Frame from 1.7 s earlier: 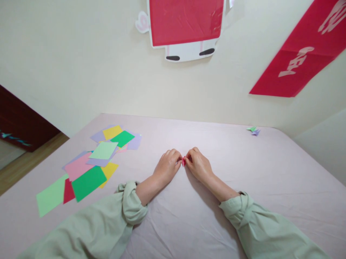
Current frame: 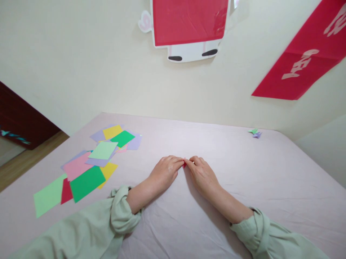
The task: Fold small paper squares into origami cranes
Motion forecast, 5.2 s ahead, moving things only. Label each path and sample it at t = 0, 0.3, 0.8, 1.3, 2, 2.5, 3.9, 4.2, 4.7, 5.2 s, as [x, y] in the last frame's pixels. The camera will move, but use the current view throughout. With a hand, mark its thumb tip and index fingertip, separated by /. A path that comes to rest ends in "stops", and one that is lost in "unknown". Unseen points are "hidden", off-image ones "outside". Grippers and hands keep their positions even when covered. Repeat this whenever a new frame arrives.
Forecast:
left hand: [176, 170]/[187, 164] [175, 169]/[186, 164] [176, 170]/[186, 163] [181, 170]/[185, 163] [180, 163]/[185, 159] [181, 159]/[183, 160] [181, 163]/[183, 160] [183, 163]/[185, 162] [180, 162]/[184, 159] [183, 159]/[186, 159]

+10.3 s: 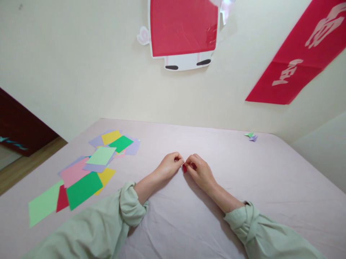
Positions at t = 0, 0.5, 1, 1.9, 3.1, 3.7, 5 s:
left hand: [183, 162]/[183, 165] [180, 164]/[184, 163] [181, 164]/[185, 163] [183, 166]/[185, 168] [184, 165]/[185, 167] [183, 165]/[184, 167] [175, 163]/[180, 162]

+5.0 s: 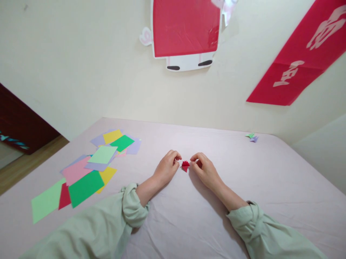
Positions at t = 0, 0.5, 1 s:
left hand: [176, 163]/[181, 161] [179, 164]/[185, 163] [182, 166]/[184, 163]

